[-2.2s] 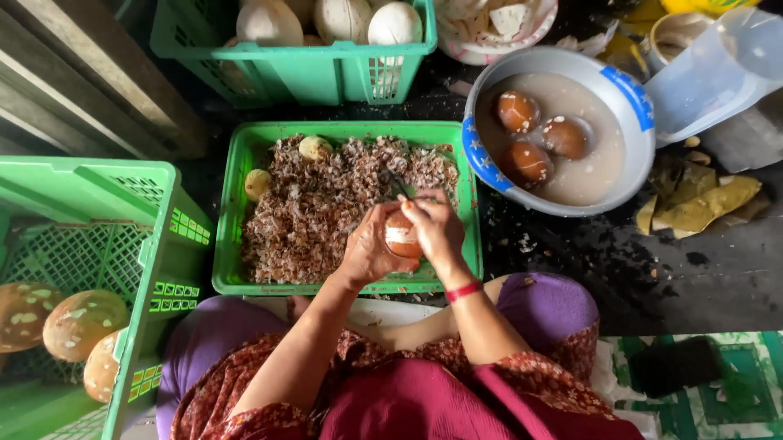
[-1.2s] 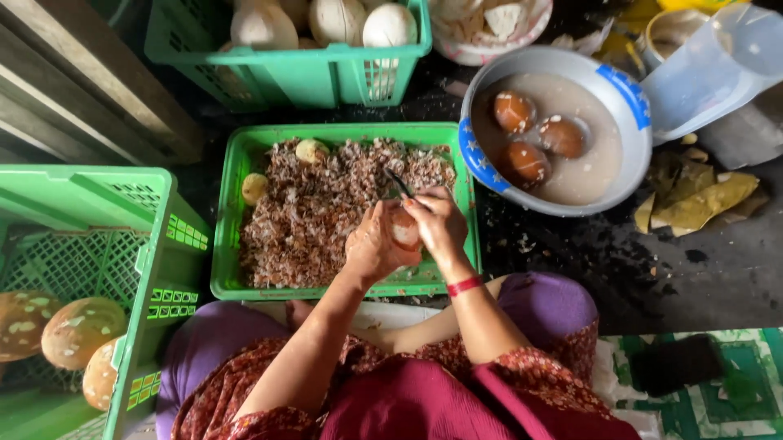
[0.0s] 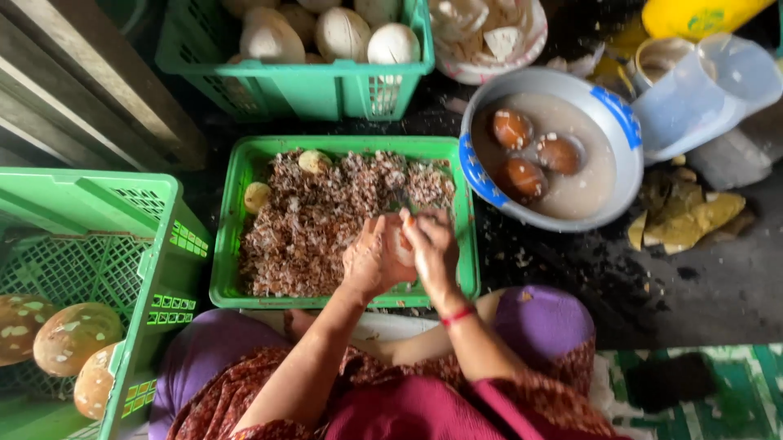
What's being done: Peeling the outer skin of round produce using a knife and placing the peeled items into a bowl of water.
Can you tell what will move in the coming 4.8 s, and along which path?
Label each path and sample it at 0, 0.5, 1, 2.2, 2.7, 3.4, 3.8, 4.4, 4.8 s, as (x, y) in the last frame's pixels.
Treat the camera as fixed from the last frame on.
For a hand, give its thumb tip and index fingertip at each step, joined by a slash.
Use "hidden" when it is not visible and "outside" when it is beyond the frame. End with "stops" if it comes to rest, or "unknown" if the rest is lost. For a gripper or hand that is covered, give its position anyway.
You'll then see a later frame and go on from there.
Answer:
partly peeled coconut: (400, 246) (405, 240) (391, 246) (409, 240) (410, 239) (417, 233) (409, 241) (406, 240) (412, 244)
dark metal peeling knife: (407, 207) (419, 200) (381, 226) (420, 202) (422, 194) (417, 186) (405, 206) (392, 202) (442, 195)
left hand: (420, 264)/(398, 210) (424, 276)/(400, 208) (414, 260)/(394, 207) (435, 274)/(400, 208) (427, 259)/(408, 210) (428, 259)/(412, 214) (437, 263)/(402, 205) (434, 260)/(405, 212) (428, 249)/(400, 209)
right hand: (406, 216)/(401, 217) (416, 213)/(412, 219) (399, 227)/(397, 230) (422, 212)/(418, 214) (428, 224)/(450, 185) (423, 208)/(415, 207) (406, 203)/(409, 212) (409, 210)/(418, 213) (439, 209)/(435, 211)

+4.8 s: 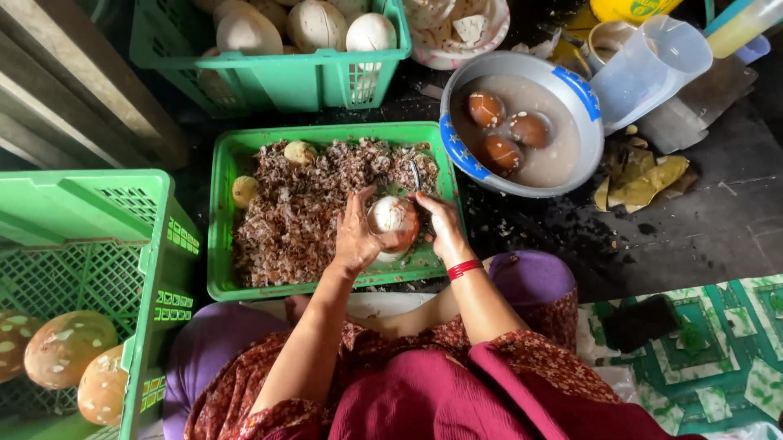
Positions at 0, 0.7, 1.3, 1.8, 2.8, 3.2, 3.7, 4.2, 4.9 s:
partly peeled coconut: (393, 225) (396, 221) (395, 222) (390, 227) (389, 218) (385, 210) (391, 225) (382, 228) (395, 221)
dark metal peeling knife: (416, 177) (398, 174) (379, 183) (414, 181) (377, 177) (372, 174) (382, 189) (359, 202) (382, 169)
left hand: (409, 227)/(378, 193) (419, 238)/(393, 200) (420, 238)/(391, 193) (417, 240)/(384, 204) (410, 230)/(389, 188) (404, 236)/(385, 197) (417, 239)/(385, 187) (398, 224)/(384, 191) (407, 241)/(382, 194)
right hand: (414, 191)/(411, 193) (397, 184)/(391, 191) (382, 196)/(389, 197) (409, 190)/(407, 203) (384, 175)/(390, 191) (385, 194)/(393, 203) (397, 196)/(400, 201) (376, 211)/(374, 198) (382, 186)/(392, 185)

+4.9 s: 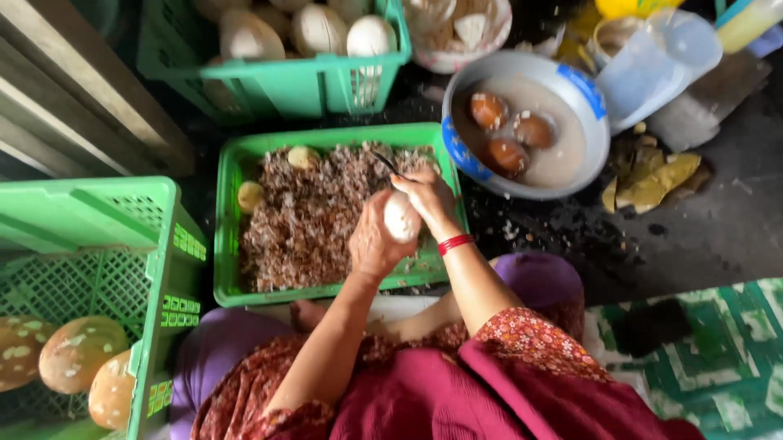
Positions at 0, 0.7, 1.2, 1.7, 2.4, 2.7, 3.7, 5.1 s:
partly peeled coconut: (400, 218) (397, 209) (397, 206) (391, 220) (399, 197) (403, 207) (390, 213) (381, 206)
dark metal peeling knife: (387, 165) (401, 167) (397, 166) (374, 184) (405, 156) (407, 155) (412, 170) (379, 176)
left hand: (413, 237)/(387, 190) (424, 239)/(396, 187) (415, 226)/(392, 188) (419, 231)/(392, 184) (419, 220)/(398, 179) (418, 227)/(397, 186) (417, 229)/(382, 185) (399, 218)/(377, 187)
right hand: (387, 182)/(397, 180) (407, 179)/(398, 183) (396, 183)/(401, 193) (378, 176)/(396, 169) (402, 174)/(406, 183) (401, 175)/(400, 186) (411, 187)/(406, 182) (377, 185)/(377, 182)

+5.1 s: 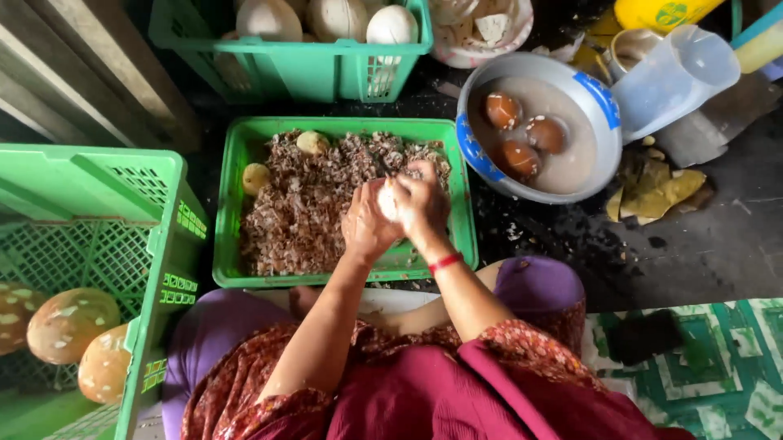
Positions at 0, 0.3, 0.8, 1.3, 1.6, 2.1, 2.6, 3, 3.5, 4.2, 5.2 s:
partly peeled coconut: (388, 203) (387, 201) (401, 208) (402, 202) (394, 197) (387, 215) (398, 203) (394, 206) (401, 212) (399, 201) (387, 207)
dark metal peeling knife: (389, 172) (377, 171) (398, 161) (381, 157) (395, 159) (379, 186) (408, 158) (392, 165) (402, 160) (405, 153) (366, 175)
left hand: (405, 216)/(386, 184) (406, 214)/(386, 176) (414, 219)/(394, 176) (422, 231)/(389, 181) (414, 224)/(389, 180) (413, 226)/(398, 176) (413, 226)/(395, 181) (412, 221)/(394, 180) (413, 225)/(396, 185) (413, 233)/(404, 180) (406, 219)/(393, 182)
right hand: (387, 181)/(387, 178) (383, 183)/(386, 180) (393, 161)/(401, 164) (388, 176)/(393, 177) (397, 185)/(396, 188) (389, 191)/(390, 200) (409, 174)/(401, 170) (402, 175)/(398, 178) (398, 172)/(403, 176) (398, 166)/(397, 173) (379, 187)/(384, 184)

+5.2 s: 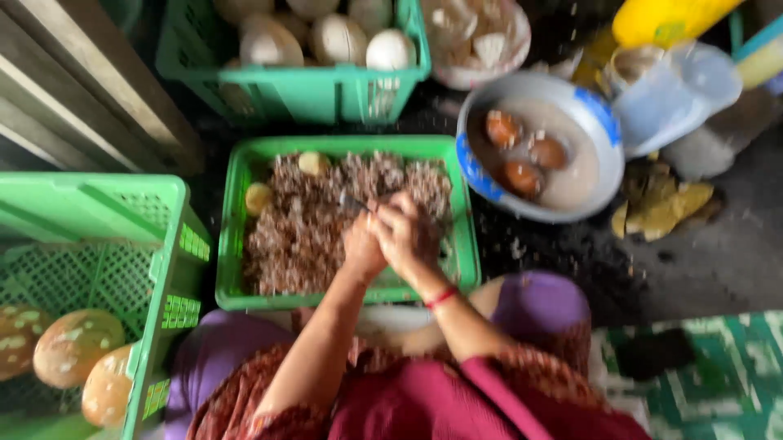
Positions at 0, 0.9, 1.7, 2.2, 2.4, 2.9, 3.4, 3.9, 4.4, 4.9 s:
dark metal peeling knife: (360, 205) (375, 208) (358, 186) (391, 174) (405, 189) (381, 199) (394, 189) (377, 202) (388, 182) (410, 193)
left hand: (401, 245)/(387, 210) (405, 251)/(384, 206) (394, 239)/(380, 204) (412, 255)/(388, 203) (409, 253)/(381, 200) (410, 252)/(389, 206) (407, 246)/(389, 206) (413, 255)/(388, 206) (413, 261)/(390, 210) (408, 241)/(368, 208)
right hand: (372, 216)/(378, 213) (386, 207)/(385, 217) (372, 211)/(379, 213) (387, 188)/(386, 196) (404, 201)/(401, 206) (391, 200)/(390, 214) (390, 204)/(394, 212) (379, 195)/(389, 206) (388, 198)/(393, 206) (411, 204)/(407, 216)

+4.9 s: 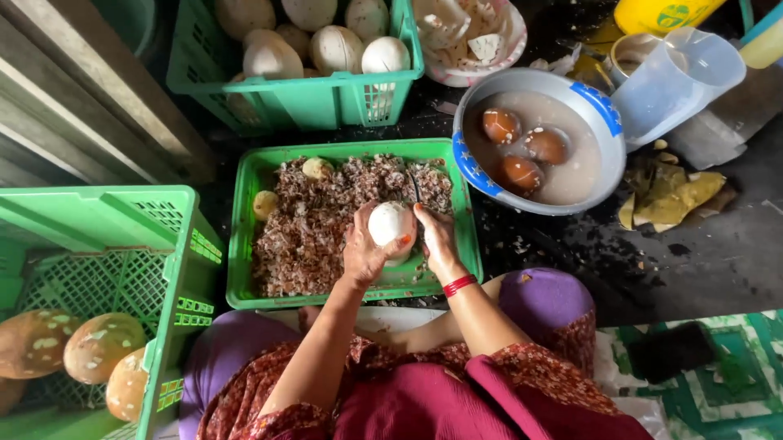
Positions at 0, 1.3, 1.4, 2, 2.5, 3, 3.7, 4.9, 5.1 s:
partly peeled coconut: (391, 229) (396, 228) (396, 238) (396, 229) (399, 228) (404, 227) (406, 241) (407, 226) (408, 225)
left hand: (412, 236)/(374, 204) (415, 257)/(397, 205) (410, 259)/(393, 204) (415, 246)/(388, 189) (414, 256)/(402, 202) (423, 254)/(401, 204) (420, 259)/(406, 211) (423, 249)/(404, 208) (425, 251)/(403, 206)
right hand: (416, 200)/(413, 211) (409, 200)/(402, 196) (407, 198)/(403, 209) (427, 195)/(420, 194) (404, 201)/(404, 201) (418, 198)/(411, 201) (409, 204)/(410, 211) (416, 196)/(407, 199) (414, 192)/(408, 198)

